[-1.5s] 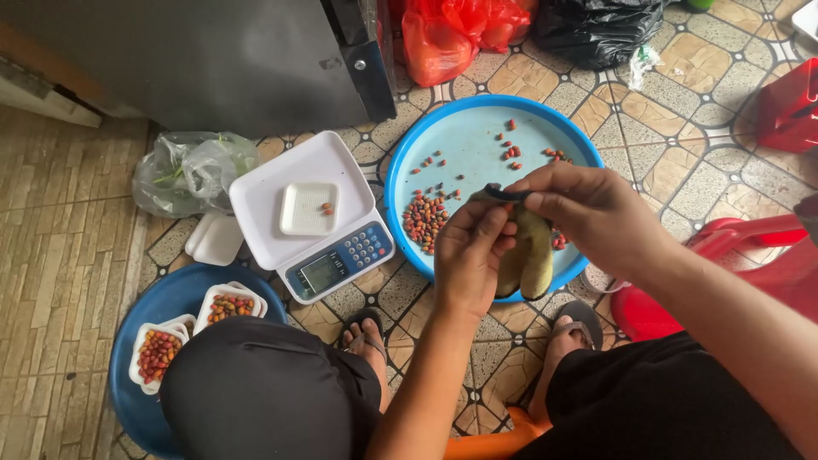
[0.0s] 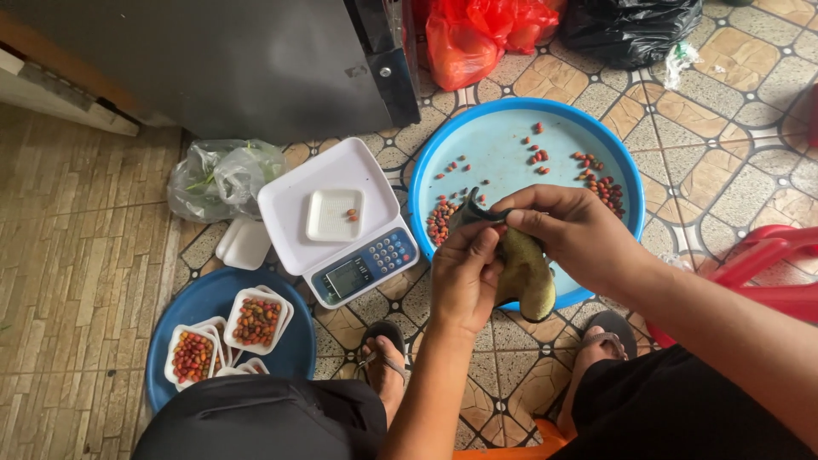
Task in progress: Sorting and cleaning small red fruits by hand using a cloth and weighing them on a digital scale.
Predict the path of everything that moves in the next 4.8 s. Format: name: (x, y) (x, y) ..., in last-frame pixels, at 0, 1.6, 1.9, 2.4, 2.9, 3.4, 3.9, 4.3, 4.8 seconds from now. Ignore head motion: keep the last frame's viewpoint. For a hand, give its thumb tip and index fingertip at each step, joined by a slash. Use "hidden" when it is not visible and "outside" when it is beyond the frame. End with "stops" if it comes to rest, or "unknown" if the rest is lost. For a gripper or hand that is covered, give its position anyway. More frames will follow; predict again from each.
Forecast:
olive-green cloth with black trim: (521, 266) (510, 237) (512, 233) (526, 258) (517, 267) (520, 263) (520, 264) (532, 258) (526, 257)
left hand: (494, 228)/(494, 225) (404, 229)/(402, 232) (456, 218)/(457, 203) (510, 224)/(509, 211) (505, 228)/(507, 213) (500, 225)/(504, 210) (498, 225)/(499, 211) (514, 223)/(511, 207) (511, 222)/(508, 210)
right hand: (500, 217)/(490, 209) (532, 189)/(522, 189) (532, 189)/(518, 185) (520, 214)/(492, 205) (516, 225)/(499, 215) (512, 222)/(500, 208) (517, 217)/(504, 205) (523, 211)/(508, 196) (517, 206)/(511, 196)

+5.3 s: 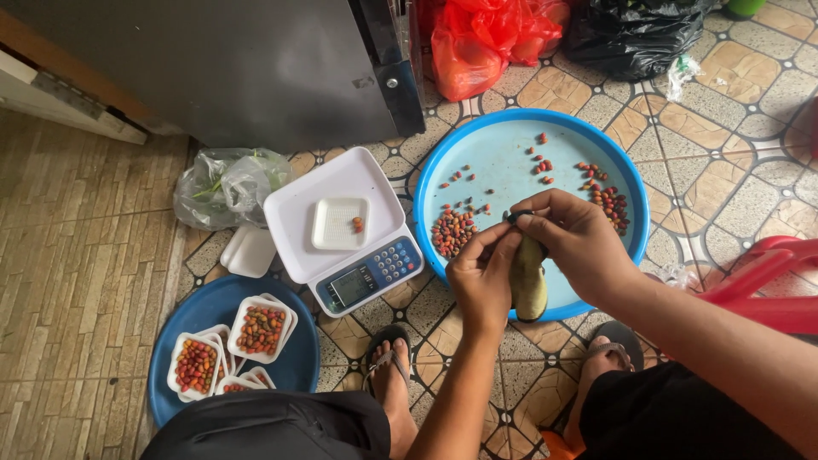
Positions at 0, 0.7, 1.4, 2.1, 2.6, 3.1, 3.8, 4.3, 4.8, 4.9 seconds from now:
olive-green cloth with black trim: (528, 271) (515, 262) hidden hidden (758, 177) (728, 171) (684, 174) (605, 225) (540, 282) (538, 285)
left hand: (516, 235)/(513, 227) (401, 224)/(401, 220) (367, 237)/(368, 238) (531, 264)/(534, 252) (535, 250)/(556, 227) (535, 267)/(544, 261) (529, 272)/(531, 275) (508, 239)/(515, 237) (523, 231)/(534, 240) (520, 229)/(536, 236)
right hand: (519, 222)/(513, 217) (535, 218)/(529, 216) unknown

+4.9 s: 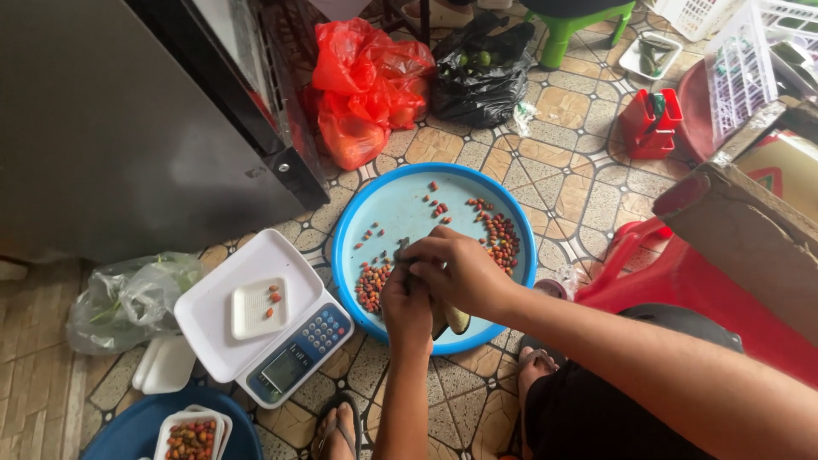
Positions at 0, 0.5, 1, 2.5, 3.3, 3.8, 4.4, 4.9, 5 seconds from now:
olive-green cloth with black trim: (444, 304) (432, 296) (443, 300) (441, 292) (425, 293) (423, 289) (413, 294) (419, 301) (422, 299)
left hand: (419, 262)/(431, 264) (409, 269)/(417, 280) (418, 265)/(425, 263) (419, 265)/(413, 262) (406, 261)/(396, 251) (394, 259)/(387, 245) (382, 273)/(379, 263) (301, 297)/(310, 300) (291, 308)/(300, 324)
right hand: (417, 266)/(406, 251) (414, 262)/(403, 256) (427, 245)/(417, 239) (411, 251)/(404, 253) (403, 262)/(401, 259) (404, 253)/(397, 250) (398, 258)/(393, 257) (414, 250)/(416, 252) (421, 245)/(421, 249)

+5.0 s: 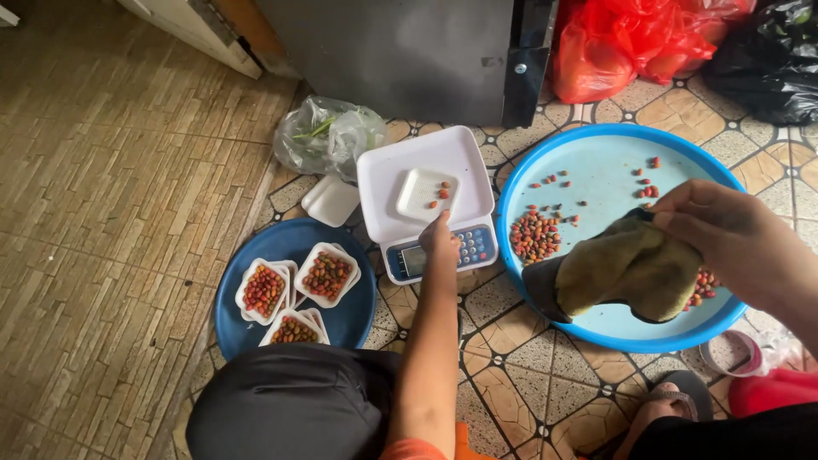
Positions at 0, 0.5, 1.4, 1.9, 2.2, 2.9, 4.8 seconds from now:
olive-green cloth with black trim: (620, 271) (633, 259) (658, 316) (659, 298) (667, 308) (668, 302) (678, 305)
left hand: (448, 208)/(448, 226) (496, 232)/(495, 214) (658, 261)/(662, 249) (647, 258)/(650, 250) (686, 272)/(675, 250) (668, 267)/(664, 249) outside/(747, 453)
right hand: (659, 216)/(655, 220) (677, 210)/(674, 217) (679, 246)/(666, 235) (686, 249)/(671, 241) (692, 246)/(677, 241) (681, 244)/(672, 237) (719, 251)/(718, 249)

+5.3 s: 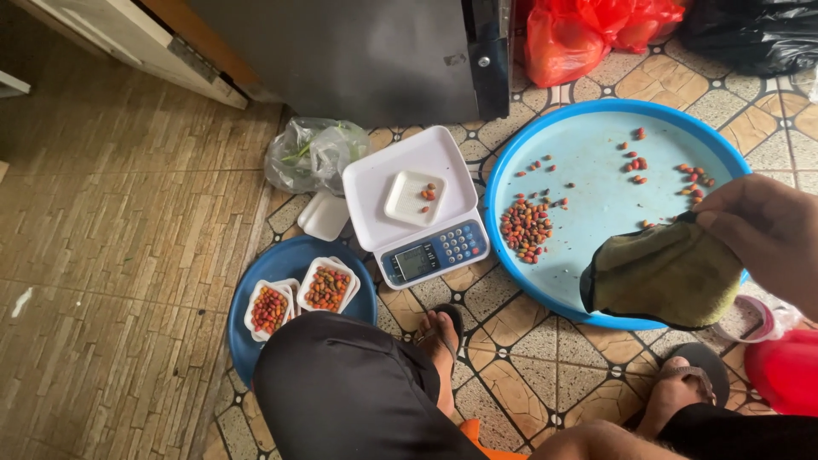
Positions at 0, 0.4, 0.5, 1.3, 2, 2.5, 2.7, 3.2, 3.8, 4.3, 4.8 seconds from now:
olive-green cloth with black trim: (662, 273) (669, 267) (678, 258) (655, 263) (628, 260) (630, 267) (631, 278) (624, 272) (622, 270) (627, 267) (614, 254)
right hand: (702, 215)/(700, 212) (724, 205)/(719, 210) (737, 199)/(730, 208) (664, 215)/(657, 206) (624, 231)/(624, 197) (641, 214)/(638, 210) (622, 230)/(624, 216) (634, 215)/(634, 216) (635, 211)/(630, 212) (631, 214)/(625, 209) (651, 239)/(647, 239)

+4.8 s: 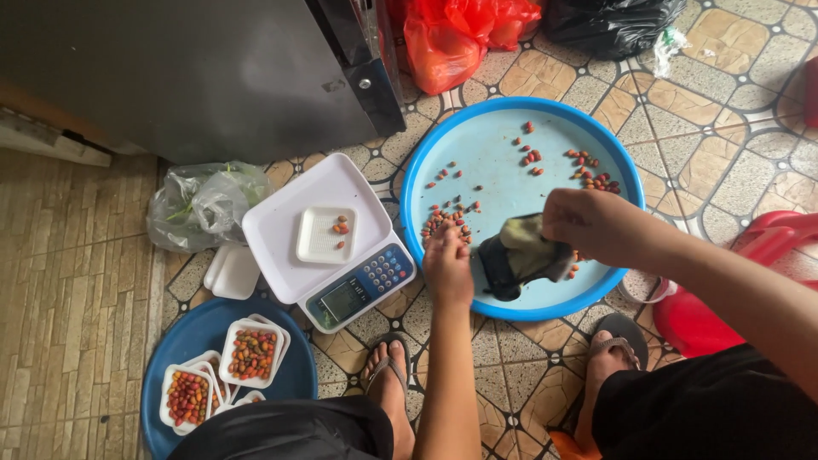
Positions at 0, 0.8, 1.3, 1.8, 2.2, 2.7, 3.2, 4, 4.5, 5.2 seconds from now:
olive-green cloth with black trim: (521, 253) (537, 263) (541, 243) (550, 264) (537, 265) (529, 263) (545, 268) (545, 268) (535, 261) (531, 282)
left hand: (456, 235)/(459, 234) (474, 251)/(474, 236) (494, 232)/(501, 219) (520, 251)/(531, 220) (523, 242)/(523, 230) (524, 243)/(521, 233) (526, 233)/(525, 221) (536, 241)/(531, 223) (530, 239)/(527, 223) (444, 219)/(441, 213)
right hand: (549, 233)/(546, 233) (581, 232)/(566, 233) (570, 211)/(564, 194) (542, 223)/(540, 210) (535, 224)/(524, 224) (529, 235)/(527, 225) (536, 227)/(532, 224) (540, 230)/(530, 227) (536, 232)/(529, 229) (565, 233)/(564, 235)

